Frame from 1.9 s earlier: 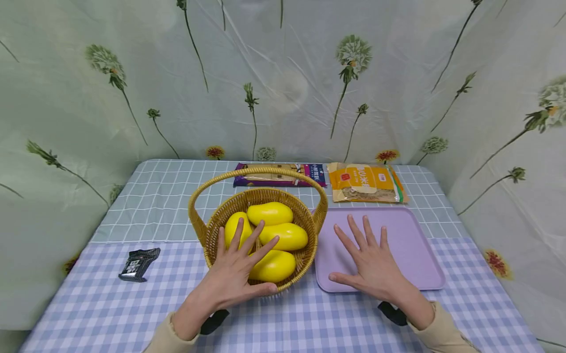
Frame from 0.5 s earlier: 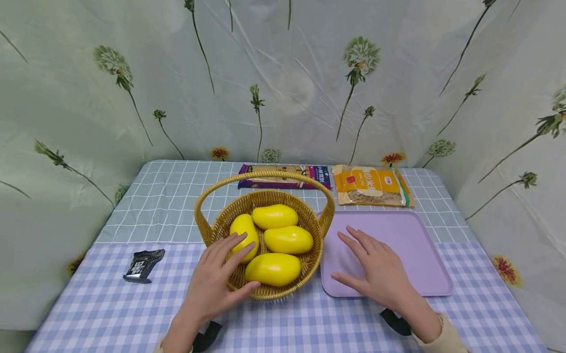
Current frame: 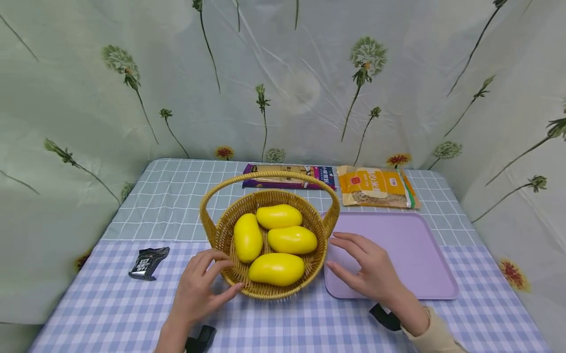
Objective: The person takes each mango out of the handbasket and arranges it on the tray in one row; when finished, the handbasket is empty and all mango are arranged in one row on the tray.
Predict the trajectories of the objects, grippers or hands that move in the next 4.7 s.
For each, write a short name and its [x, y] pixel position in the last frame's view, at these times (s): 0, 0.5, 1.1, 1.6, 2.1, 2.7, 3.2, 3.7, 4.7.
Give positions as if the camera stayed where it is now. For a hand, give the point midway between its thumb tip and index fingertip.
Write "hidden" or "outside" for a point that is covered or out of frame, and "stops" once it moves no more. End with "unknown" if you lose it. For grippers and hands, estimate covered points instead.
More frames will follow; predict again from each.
yellow mango: [277, 270] [277, 270] [277, 270] [275, 269] [274, 270] [274, 271] [273, 272] [273, 266] [289, 257]
right hand: [327, 255] [301, 259] [274, 258] [269, 265] [267, 266] [265, 268] [263, 270] [265, 265] [283, 257]

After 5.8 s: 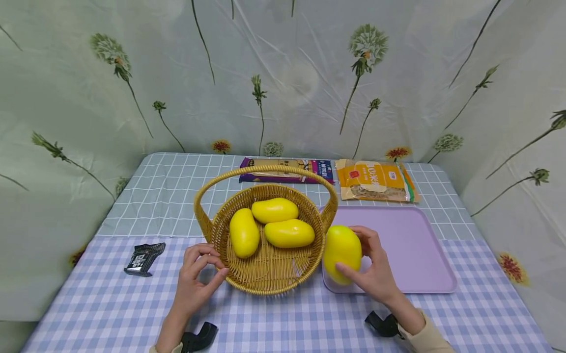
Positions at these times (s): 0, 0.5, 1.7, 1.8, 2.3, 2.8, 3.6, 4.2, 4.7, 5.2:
yellow mango: [342, 254] [347, 245] stops
right hand: [343, 249] [347, 237] [344, 232] [344, 231] [344, 232] [349, 232] [328, 247] [287, 237] [275, 234] [277, 230]

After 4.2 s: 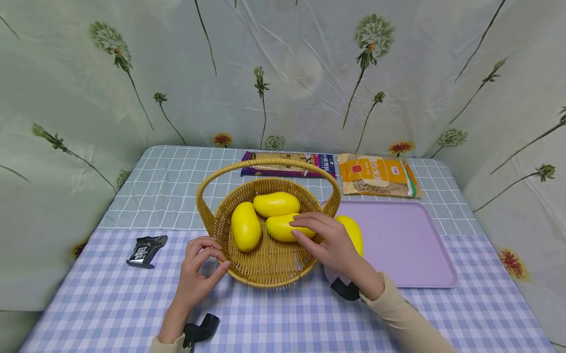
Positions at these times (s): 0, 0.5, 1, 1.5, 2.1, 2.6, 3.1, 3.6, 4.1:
yellow mango: [288, 227] [288, 227] [283, 229] [283, 230] [283, 236] [283, 237] [283, 239] [282, 236] [284, 234]
right hand: [290, 232] [278, 228] [279, 225] [280, 228] [276, 237] [274, 238] [273, 238] [272, 233] [276, 231]

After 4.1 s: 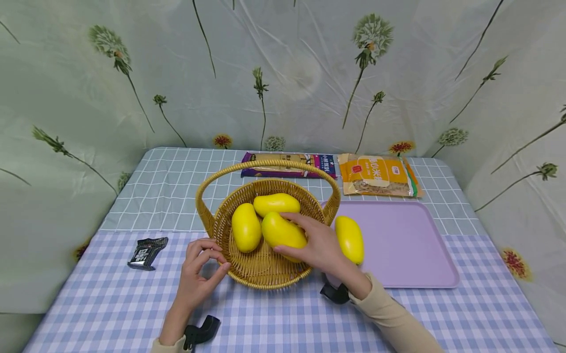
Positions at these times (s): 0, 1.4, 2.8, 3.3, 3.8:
yellow mango: [284, 235] [347, 233] [377, 235] [377, 240] [377, 242]
right hand: [276, 232] [350, 228] [380, 224] [378, 229] [378, 230]

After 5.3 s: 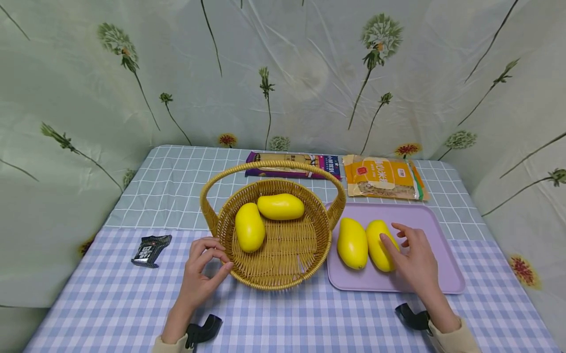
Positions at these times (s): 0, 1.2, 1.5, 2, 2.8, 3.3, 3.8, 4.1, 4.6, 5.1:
right hand: [388, 233] [339, 229] [316, 229] [282, 220] [269, 213] [272, 207] stops

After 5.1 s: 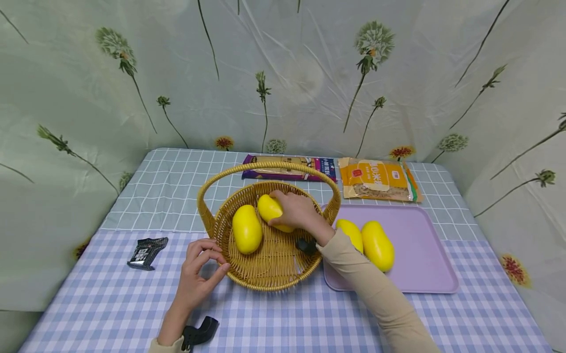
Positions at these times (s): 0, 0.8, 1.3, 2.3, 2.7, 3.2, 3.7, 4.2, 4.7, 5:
yellow mango: [274, 213] [274, 210] [278, 206] [319, 217] [347, 224] [385, 225] [405, 228] [410, 235] [406, 242] [406, 244]
right hand: [267, 209] [266, 206] [271, 203] [318, 221] [350, 227] [390, 223] [411, 224] [413, 228] [408, 235] [407, 237]

